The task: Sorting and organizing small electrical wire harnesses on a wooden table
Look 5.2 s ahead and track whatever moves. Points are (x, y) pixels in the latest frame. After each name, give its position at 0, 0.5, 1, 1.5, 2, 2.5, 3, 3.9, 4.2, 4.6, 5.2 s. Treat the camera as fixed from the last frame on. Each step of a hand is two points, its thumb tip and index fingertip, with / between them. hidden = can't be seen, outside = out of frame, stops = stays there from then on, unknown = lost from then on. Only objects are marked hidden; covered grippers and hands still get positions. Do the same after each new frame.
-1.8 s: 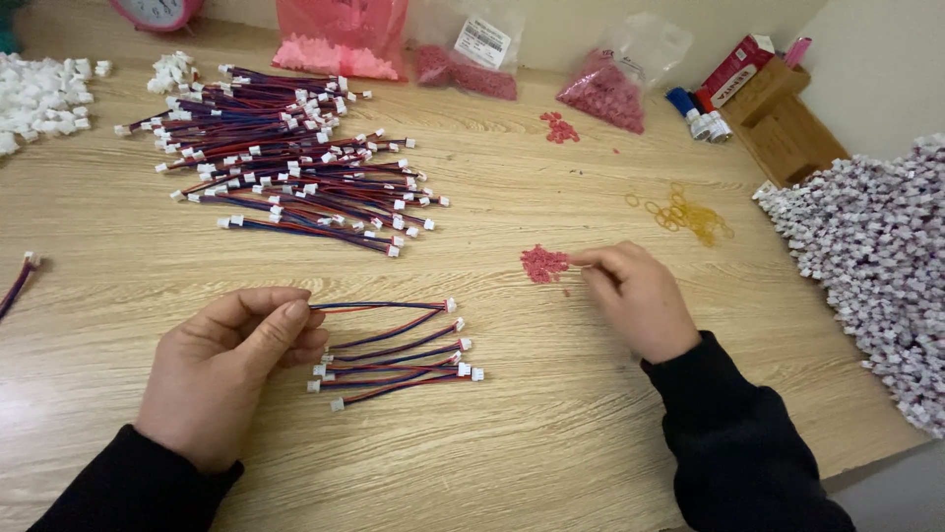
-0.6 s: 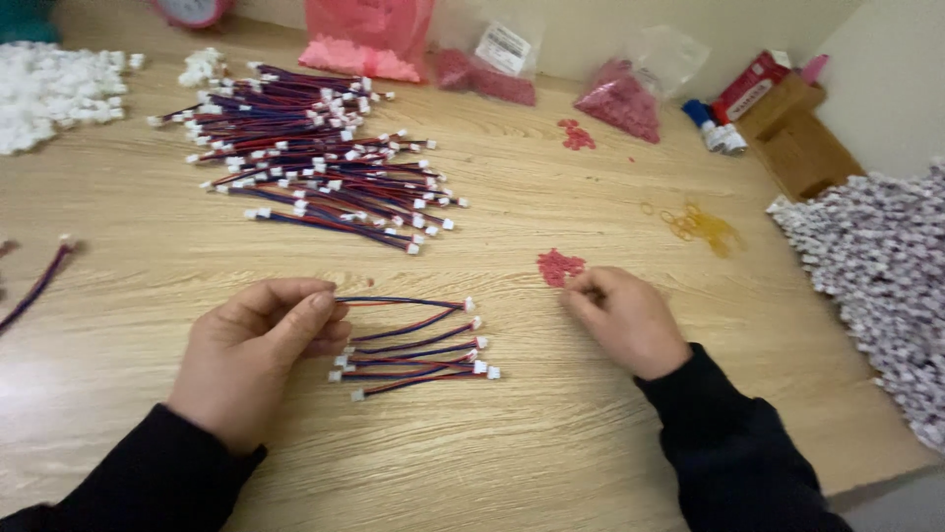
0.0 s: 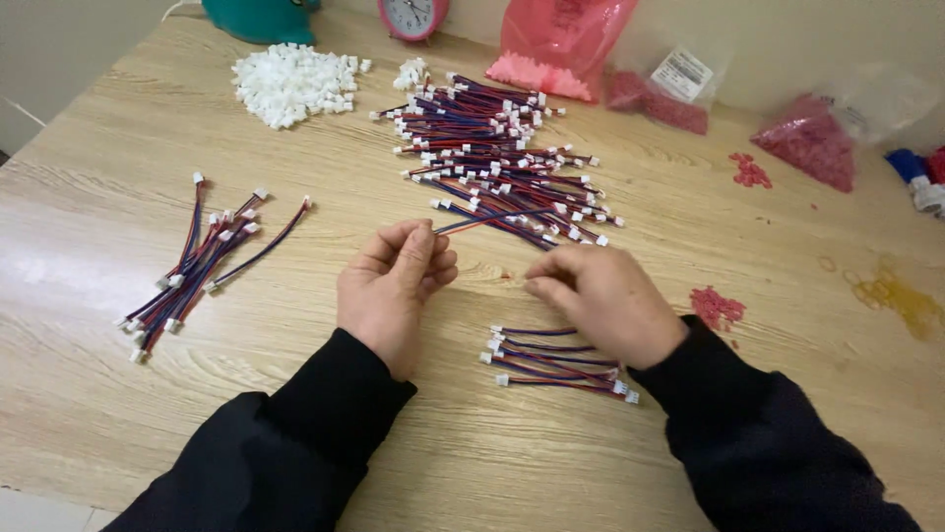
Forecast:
red and blue wire harness: (495, 217) (503, 226) (521, 245) (533, 255) (528, 269) (527, 274) hidden hidden hidden (560, 326) (560, 326)
red and blue wire harness: (499, 226) (499, 226) (499, 226) (499, 226) (499, 226) (499, 226) (499, 226) (499, 226) (499, 226) (499, 226) (535, 219)
left hand: (423, 231)/(429, 228) (434, 233)/(440, 229) (461, 251)/(463, 246) (501, 261)/(501, 255) (504, 267)/(497, 256) (509, 272)/(498, 256) (515, 282)/(505, 263) (516, 289)/(509, 268) (521, 291)/(514, 266) (534, 311)/(537, 288) (508, 294)/(515, 263)
right hand: (534, 283)/(526, 275) (500, 274)/(507, 271) (536, 303)/(529, 300) (548, 279)/(544, 267) (535, 285)/(535, 268) (532, 280)/(528, 269) (523, 289)/(530, 278) (531, 300)/(523, 292) (539, 304)/(527, 293) (567, 281)/(554, 279) (581, 237)/(580, 229)

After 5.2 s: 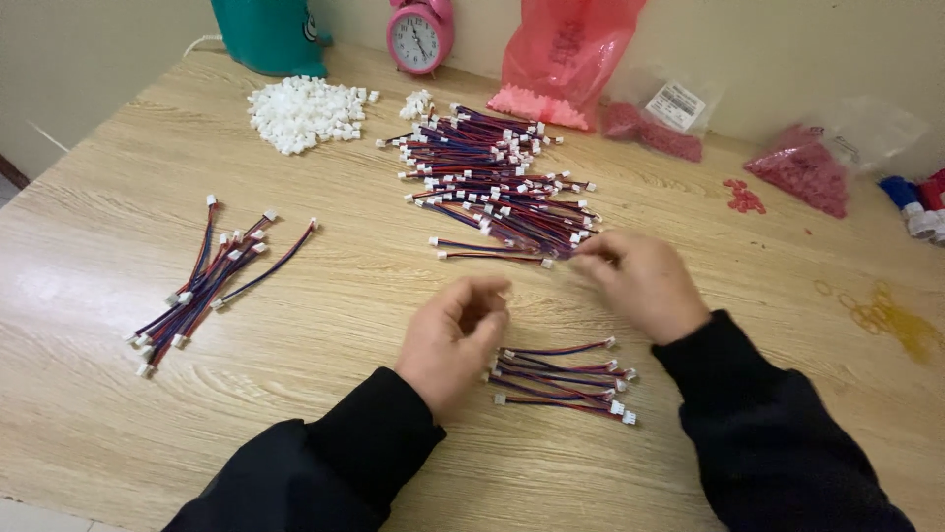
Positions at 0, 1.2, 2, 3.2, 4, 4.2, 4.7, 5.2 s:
red and blue wire harness: (532, 245) (529, 275) (540, 273) (539, 275) (523, 297) hidden hidden hidden
left hand: (504, 318)/(511, 288) (473, 285)/(481, 272) (479, 283)/(485, 270) (483, 283)/(485, 270) (500, 299)/(497, 277) (504, 305)/(500, 282) stops
right hand: (575, 263)/(574, 255) (714, 288)/(696, 268) (684, 324)/(685, 316) (686, 296)/(694, 294) (518, 305)/(519, 299) (508, 313)/(505, 303) (508, 321)/(503, 313) (527, 320)/(506, 308)

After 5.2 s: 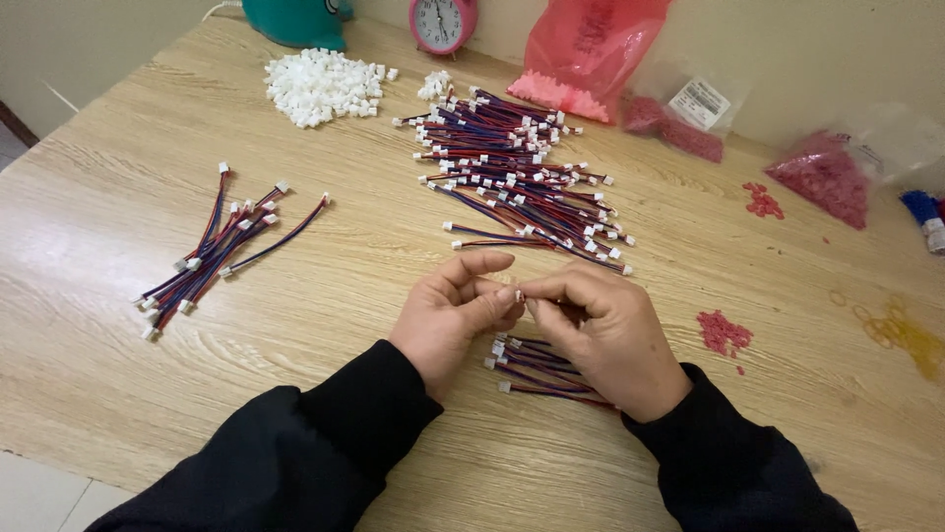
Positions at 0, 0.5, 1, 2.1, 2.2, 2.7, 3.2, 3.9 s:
red and blue wire harness: (503, 244) (503, 244) (490, 247) (536, 255) (536, 251) (522, 236) (504, 231) (419, 230)
red and blue wire harness: hidden hidden hidden (520, 279) (520, 279) (520, 279) (498, 275) (537, 262)
left hand: (512, 292)/(508, 263) (525, 313)/(525, 280) (514, 296)/(523, 285) (482, 260)/(486, 247) (483, 260)/(486, 248) (468, 251)/(473, 238) (453, 242)/(457, 231) (316, 267)/(306, 257)
right hand: (533, 300)/(513, 287) (532, 320)/(517, 307) (498, 250)/(504, 244) (721, 302)/(722, 292) (724, 310)/(724, 305) (558, 305)/(526, 290) (514, 290)/(519, 303) (779, 388)/(775, 378)

